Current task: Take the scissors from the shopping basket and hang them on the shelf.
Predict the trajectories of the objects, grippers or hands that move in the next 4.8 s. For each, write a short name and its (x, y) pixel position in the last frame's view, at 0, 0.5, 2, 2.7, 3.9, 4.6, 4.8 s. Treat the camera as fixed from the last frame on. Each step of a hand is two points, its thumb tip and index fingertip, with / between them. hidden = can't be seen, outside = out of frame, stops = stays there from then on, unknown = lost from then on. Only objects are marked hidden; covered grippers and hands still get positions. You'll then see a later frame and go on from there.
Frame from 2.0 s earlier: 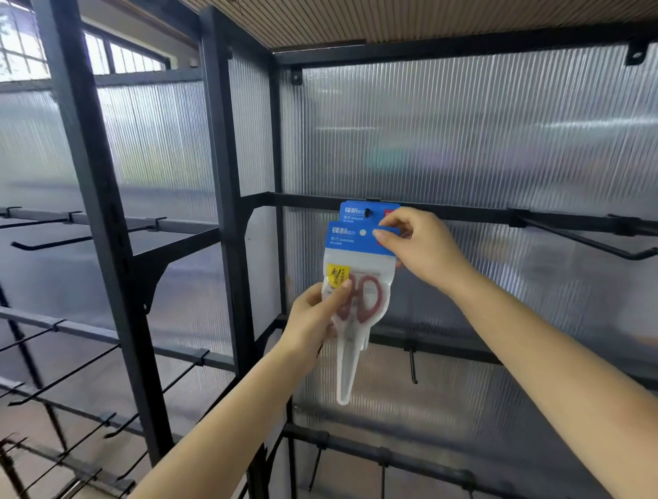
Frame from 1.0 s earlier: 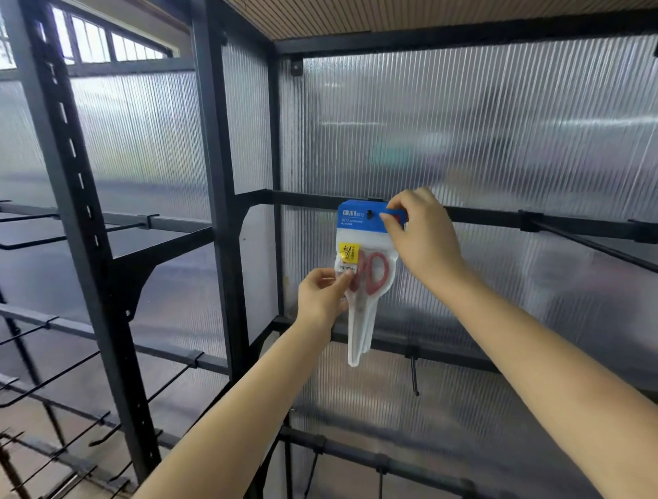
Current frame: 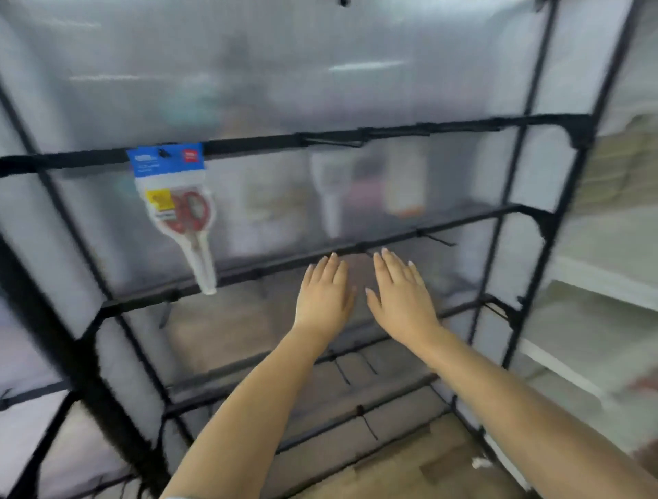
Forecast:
grey scissors pack with blue-and-white header: hidden hidden outside outside outside outside (618, 282)
black scissors pack with blue-and-white header: hidden hidden hidden outside outside (607, 316) (529, 279)
left hand: (352, 285)/(340, 256) (635, 482)/(624, 444) outside outside outside (593, 276)/(602, 280) (518, 243)/(523, 247)
right hand: (368, 292)/(380, 255) outside outside outside outside outside (621, 232)/(607, 229)

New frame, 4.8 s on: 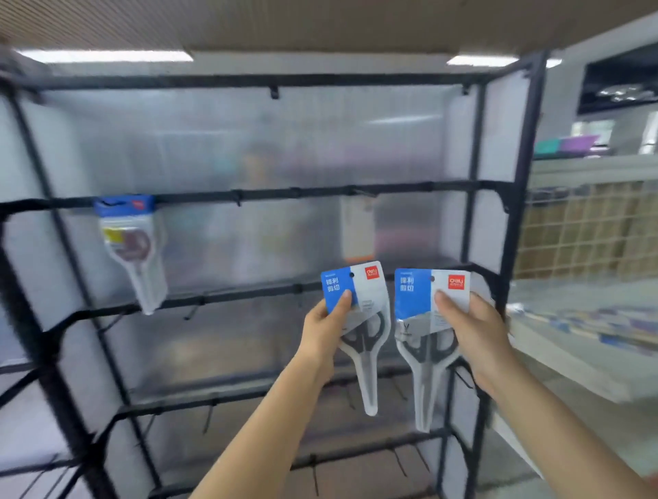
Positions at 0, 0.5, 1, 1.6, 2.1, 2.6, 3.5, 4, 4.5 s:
grey scissors pack with blue-and-white header: (430, 340) (258, 265) (227, 245) (222, 245) (229, 232) (230, 226) (175, 201) stops
black scissors pack with blue-and-white header: (360, 327) (211, 276) (184, 258) (181, 266) (189, 266) (195, 268) (229, 270) (239, 246) (243, 245)
left hand: (351, 294)/(361, 297) (200, 238)/(210, 240) (175, 218)/(180, 221) (173, 227)/(180, 229) (177, 230)/(187, 232) (187, 234)/(195, 233) (230, 251)/(237, 244) (240, 264)/(241, 259) (237, 255)/(243, 259)
right hand: (435, 293)/(428, 289) (269, 224)/(268, 223) (248, 199)/(243, 202) (250, 205)/(248, 213) (247, 204)/(249, 209) (247, 200)/(254, 205) (234, 223)/(233, 226) (249, 192)/(245, 197) (250, 198)/(249, 196)

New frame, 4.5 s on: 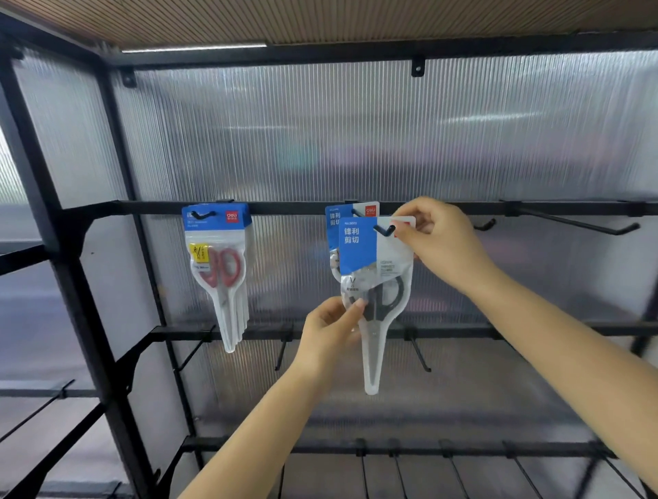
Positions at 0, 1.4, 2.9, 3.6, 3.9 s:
black scissors pack with blue-and-white header: (375, 290) (350, 254) stops
left hand: (363, 303)/(372, 310) (418, 337)/(411, 334) outside outside outside
right hand: (391, 220)/(390, 219) (446, 335)/(461, 297) unknown

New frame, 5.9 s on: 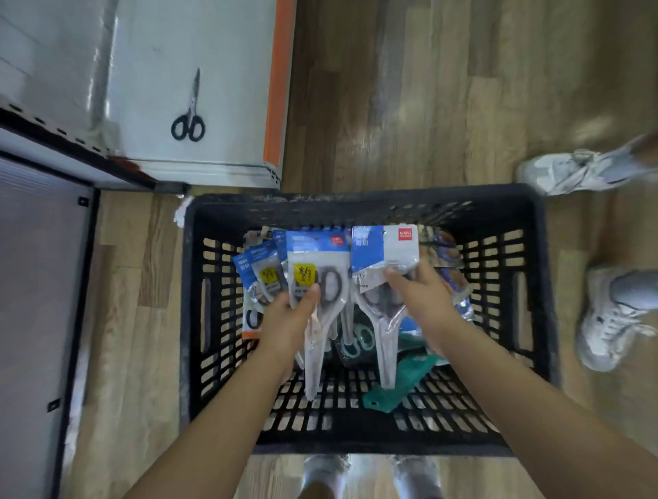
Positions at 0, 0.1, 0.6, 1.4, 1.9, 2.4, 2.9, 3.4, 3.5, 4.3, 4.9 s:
grey scissors pack with blue-and-white header: (385, 293) (409, 295) hidden hidden hidden hidden hidden hidden hidden hidden hidden
right hand: (388, 268)/(392, 257) (411, 261)/(415, 249) unknown

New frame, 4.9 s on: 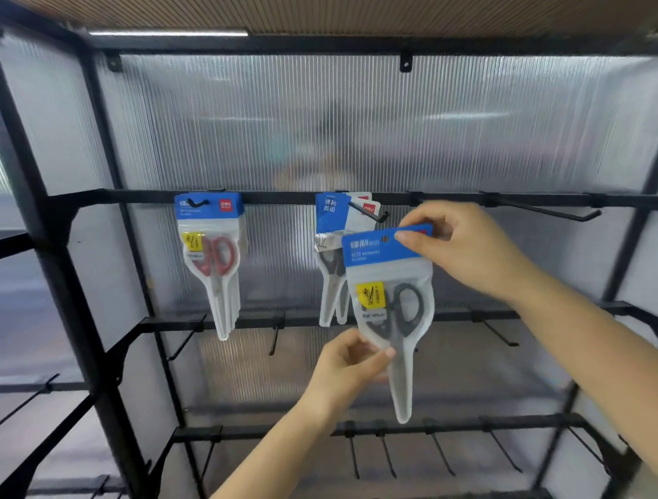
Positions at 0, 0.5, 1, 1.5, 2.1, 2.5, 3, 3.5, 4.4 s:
grey scissors pack with yellow sticker: (392, 307) (389, 294) (358, 265) (347, 251) (354, 262) stops
left hand: (390, 354)/(389, 350) (388, 339)/(382, 344) (350, 294)/(349, 307) (340, 275)/(339, 285) (373, 381)/(369, 367) outside outside outside outside
right hand: (391, 233)/(395, 234) (393, 208)/(394, 211) (373, 211)/(373, 207) (367, 220)/(365, 187) (434, 390)/(437, 363) outside unknown

